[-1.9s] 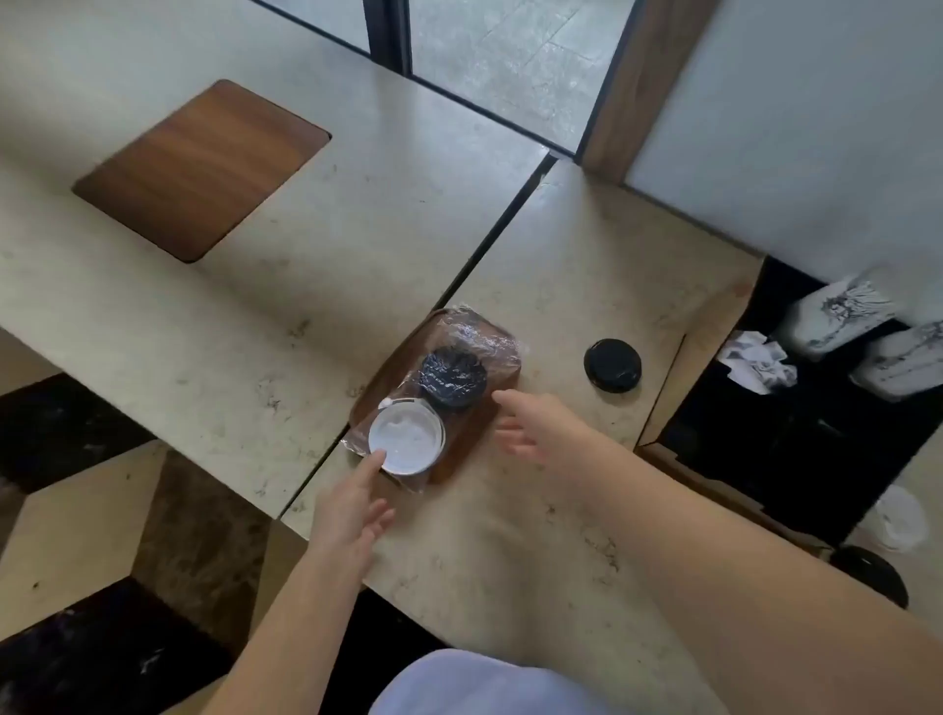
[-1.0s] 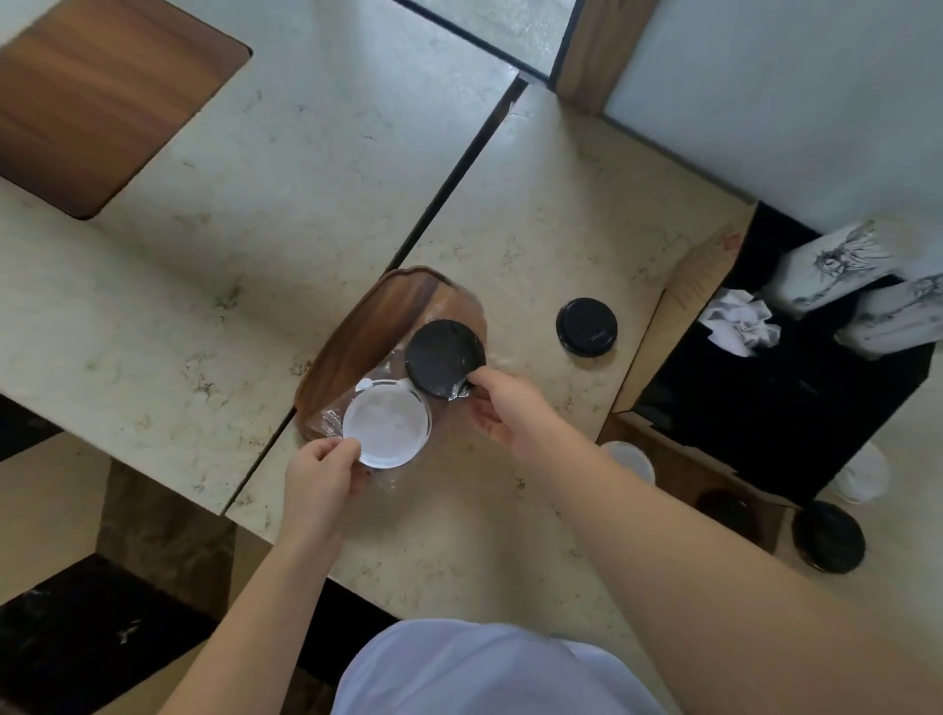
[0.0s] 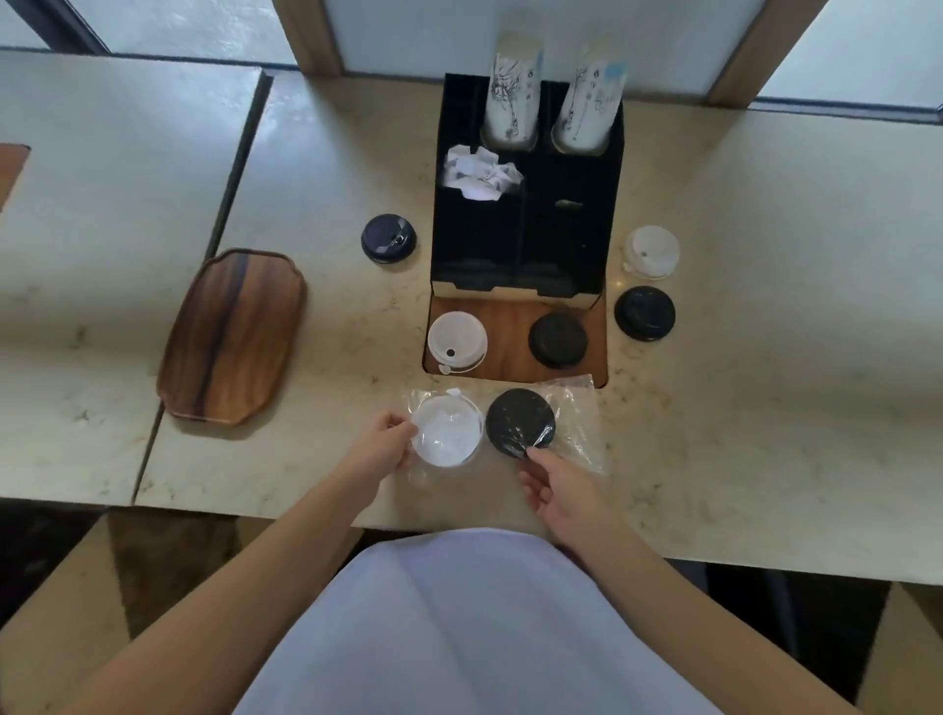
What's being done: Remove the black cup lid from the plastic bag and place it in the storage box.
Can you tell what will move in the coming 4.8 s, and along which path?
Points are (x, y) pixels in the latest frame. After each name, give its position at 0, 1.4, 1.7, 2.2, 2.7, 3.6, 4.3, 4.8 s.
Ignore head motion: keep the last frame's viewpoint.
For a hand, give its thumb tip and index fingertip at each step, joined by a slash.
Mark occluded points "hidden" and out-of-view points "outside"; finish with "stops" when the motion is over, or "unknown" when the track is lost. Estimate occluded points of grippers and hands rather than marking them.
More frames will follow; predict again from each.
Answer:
clear plastic bag: (501, 425) (510, 427) (515, 426) (522, 432) (519, 426) (526, 429) (523, 430) (517, 432)
left hand: (411, 431)/(412, 433) (527, 470)/(542, 422) (528, 456)/(536, 407) (521, 451)/(535, 398) (524, 455)/(532, 396) (519, 455)/(530, 396) (518, 469)/(526, 389) (498, 453)/(495, 390)
right hand: (523, 452)/(525, 453) (597, 463)/(599, 464) (605, 460)/(600, 463) (635, 461)/(629, 464) (587, 427)/(595, 413) (639, 421)/(637, 426) (608, 434)/(597, 427) (570, 439)/(559, 431)

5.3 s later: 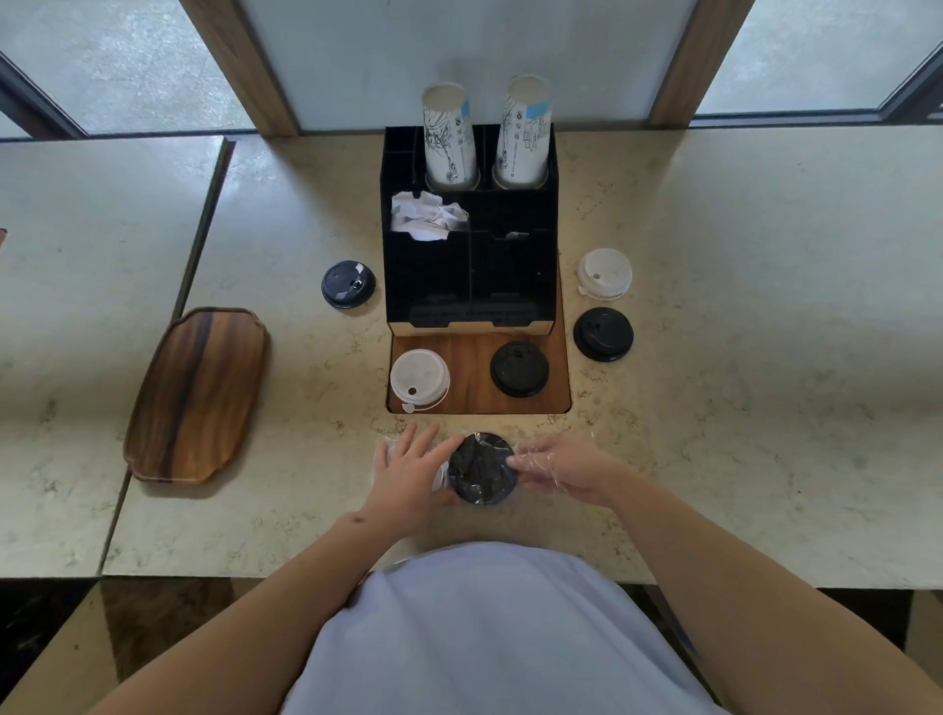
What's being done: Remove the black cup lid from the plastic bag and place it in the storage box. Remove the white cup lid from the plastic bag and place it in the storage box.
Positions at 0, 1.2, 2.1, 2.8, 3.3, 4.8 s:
clear plastic bag: (486, 466) (476, 415) (476, 414) (476, 430) (480, 464) (517, 458)
black cup lid: (483, 469) (543, 300) (508, 294) stops
white cup lid stack: (420, 472) (409, 453) (412, 450) (406, 455) (428, 462) (465, 455)
left hand: (460, 485)/(458, 427) (436, 481)/(409, 408) (430, 482)/(414, 410) (410, 459)/(379, 422) (400, 467)/(404, 477) (438, 463)/(432, 462)
right hand: (505, 463)/(507, 457) (531, 285)/(557, 295) (512, 322)/(510, 286) (573, 402)/(560, 407) (516, 474)/(514, 471) (511, 479)/(509, 454)

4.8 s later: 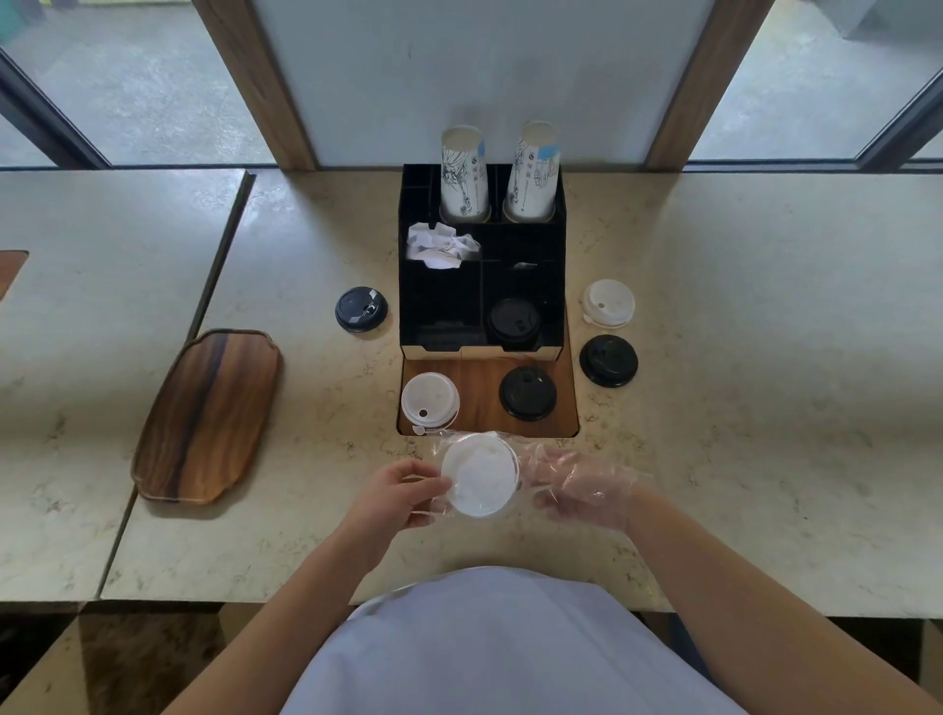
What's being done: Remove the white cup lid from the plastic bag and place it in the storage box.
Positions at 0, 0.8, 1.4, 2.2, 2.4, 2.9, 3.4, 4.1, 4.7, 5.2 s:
clear plastic bag: (530, 478) (526, 477) (519, 468) (512, 471) (512, 469) (501, 459) (466, 457) (405, 452) (419, 493) (419, 497)
white cup lid stack: (479, 475) (469, 473) (470, 462) (473, 467) (474, 465) (483, 458) (493, 449) (486, 342) (434, 300) (434, 321)
left hand: (452, 483)/(444, 482) (454, 471)/(455, 463) (449, 451)/(459, 451) (428, 443)/(445, 441) (413, 450)/(433, 447) (390, 451)/(410, 454) (367, 455)/(383, 455) (296, 495)/(310, 489) (313, 487)/(330, 486) (316, 487)/(329, 488)
right hand: (526, 498)/(523, 474) (509, 472)/(496, 475) (491, 439)/(484, 458) (480, 458)/(480, 465) (484, 459)/(482, 463) (491, 457)/(487, 452) (500, 447)/(500, 442) (494, 350)/(494, 350) (452, 310)/(452, 285) (467, 331)/(438, 287)

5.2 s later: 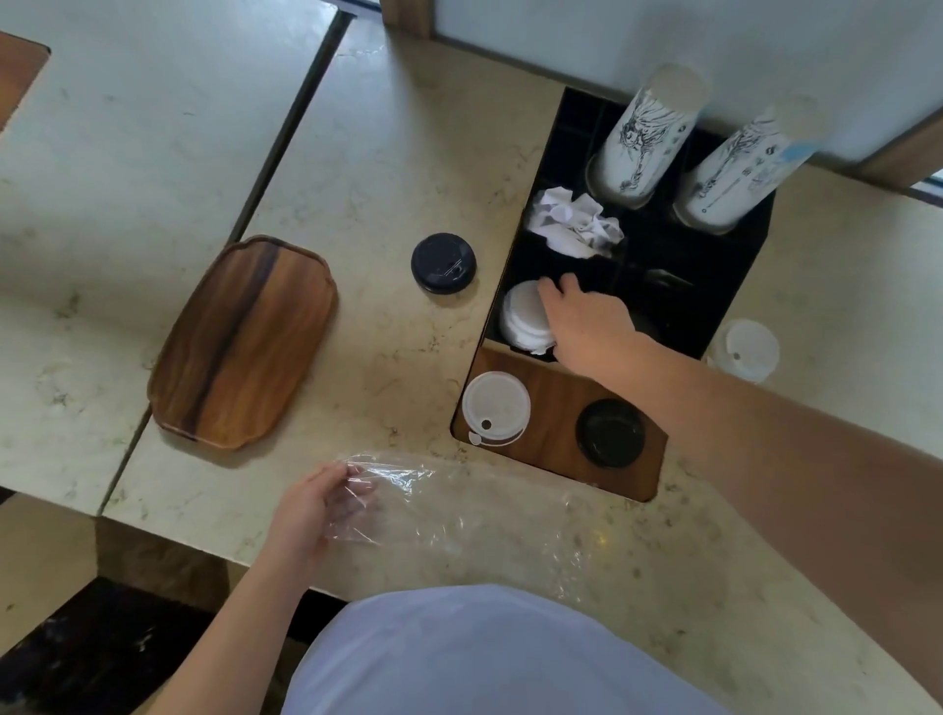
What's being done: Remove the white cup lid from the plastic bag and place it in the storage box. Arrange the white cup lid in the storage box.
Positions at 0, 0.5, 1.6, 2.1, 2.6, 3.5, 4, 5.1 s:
clear plastic bag: (457, 519) (455, 519) (382, 377) (357, 410) stops
white cup lid stack: (530, 315) (528, 317) (515, 318) (527, 316) (527, 315) (528, 319) (536, 309) (530, 353)
left hand: (347, 468)/(361, 474) (344, 468)/(357, 474) (274, 445)/(269, 437) (315, 486)/(307, 498) (268, 492)/(238, 491) (478, 370)/(475, 368) (465, 340)/(475, 345) (501, 333)/(529, 338)
right hand: (566, 342)/(549, 275) (527, 356)/(525, 279) (522, 351)/(520, 293) (521, 350)/(525, 286) (520, 347)/(532, 280) (527, 324)/(536, 286) (526, 333)/(552, 275) (526, 384)/(529, 306)

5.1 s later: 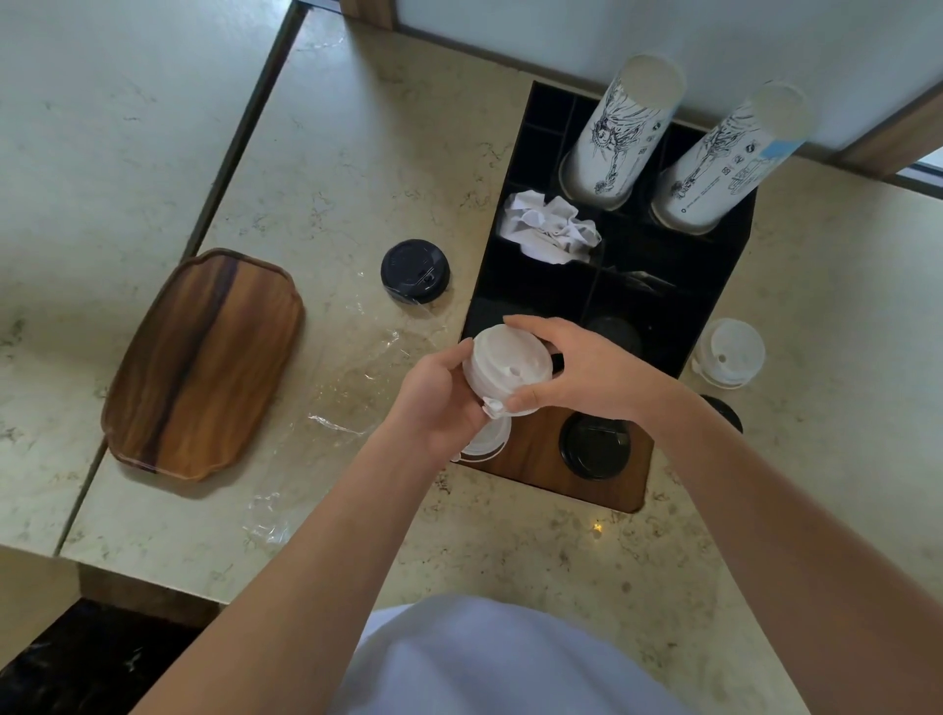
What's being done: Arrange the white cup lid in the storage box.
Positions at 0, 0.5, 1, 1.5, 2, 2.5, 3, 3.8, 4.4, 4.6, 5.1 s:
white cup lid stack: (507, 367) (499, 367) (505, 321) (507, 318) (511, 321) stops
white cup lid: (480, 432) (480, 432) (480, 432) (480, 432) (480, 421) (523, 417) (584, 417) (568, 417) (559, 457) (563, 481) (563, 540)
white cup lid: (729, 352) (729, 352) (729, 352) (729, 352) (729, 352) (729, 352) (729, 352) (727, 334) (746, 347) (722, 381) (576, 533)
left hand: (475, 348)/(506, 351) (465, 331)/(495, 338) (450, 331)/(457, 327) (481, 452)/(481, 431) (498, 450)/(461, 383) (555, 447)/(505, 387) (569, 363)/(601, 373) (557, 366)/(582, 379) (565, 408)/(583, 423) (569, 430)/(594, 454) (570, 465)/(611, 493)
right hand: (501, 404)/(504, 317) (492, 412)/(485, 314) (495, 367)/(508, 282) (494, 358)/(518, 287) (502, 340)/(529, 280) (535, 432)/(538, 429) (603, 407)/(585, 419) (689, 352)/(746, 301) (721, 342)/(768, 321) (722, 384)/(739, 345) (556, 594)/(588, 484)

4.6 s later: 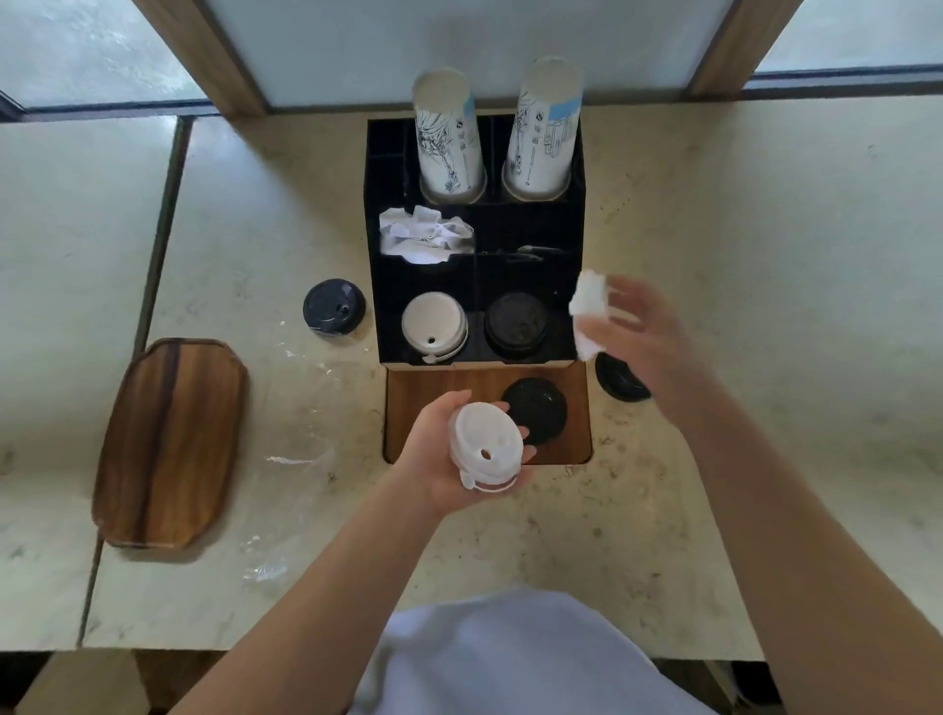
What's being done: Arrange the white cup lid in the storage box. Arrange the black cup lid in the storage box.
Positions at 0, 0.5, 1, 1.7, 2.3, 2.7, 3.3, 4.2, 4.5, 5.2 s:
white cup lid: (486, 445) (479, 490) (474, 491) (438, 392) (422, 329) (418, 326) (421, 331) (423, 327) (433, 326) (433, 326)
white cup lid: (591, 314) (492, 483) (478, 484) (442, 384) (424, 323) (420, 320) (423, 325) (424, 322) stops
black cup lid: (334, 307) (334, 307) (334, 307) (334, 307) (334, 307) (334, 307) (334, 307) (339, 302) (347, 304) (367, 302)
left hand: (479, 399)/(512, 414) (473, 426)/(527, 442) (452, 417)/(527, 441) (405, 358)/(456, 351) (376, 371)/(370, 348) (336, 330)/(326, 304) (372, 340)/(380, 308) (332, 300)/(319, 273) (361, 312)/(326, 289) (400, 322)/(336, 272)
right hand: (579, 316)/(600, 279) (475, 538)/(480, 434) (465, 535)/(461, 439) (437, 426)/(411, 353) (440, 346)/(408, 292) (420, 355)/(401, 291) (429, 356)/(415, 289) (435, 347)/(419, 277) (463, 376)/(462, 349) (512, 439)/(540, 382)

